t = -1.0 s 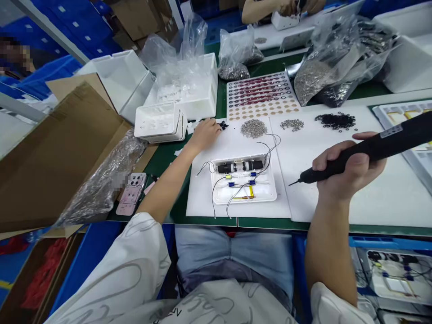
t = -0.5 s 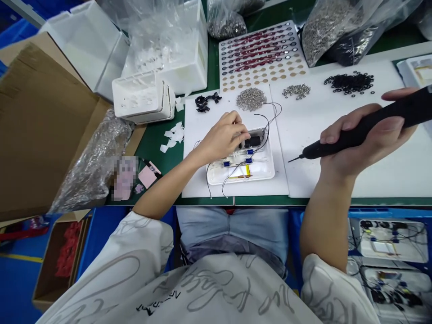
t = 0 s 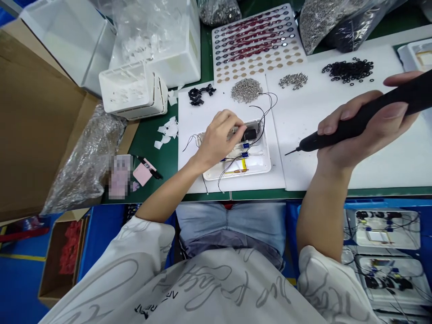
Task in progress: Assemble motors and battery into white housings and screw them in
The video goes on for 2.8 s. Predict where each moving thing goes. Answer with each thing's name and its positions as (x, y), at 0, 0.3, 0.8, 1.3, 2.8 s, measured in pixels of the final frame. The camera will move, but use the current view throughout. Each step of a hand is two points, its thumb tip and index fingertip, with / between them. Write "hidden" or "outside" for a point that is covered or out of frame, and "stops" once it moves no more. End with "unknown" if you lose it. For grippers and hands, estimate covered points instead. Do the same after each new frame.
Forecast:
black electric screwdriver: (365, 119) (373, 116) (377, 115) (374, 116) (378, 115)
left hand: (245, 126)/(242, 131) (241, 130)/(243, 129) (244, 139)/(244, 136) (249, 143)/(244, 147) (236, 103)/(237, 105)
right hand: (411, 99)/(386, 83) (407, 100)/(388, 83) (406, 102)/(387, 85) (405, 103)/(386, 86) (405, 107)/(385, 89)

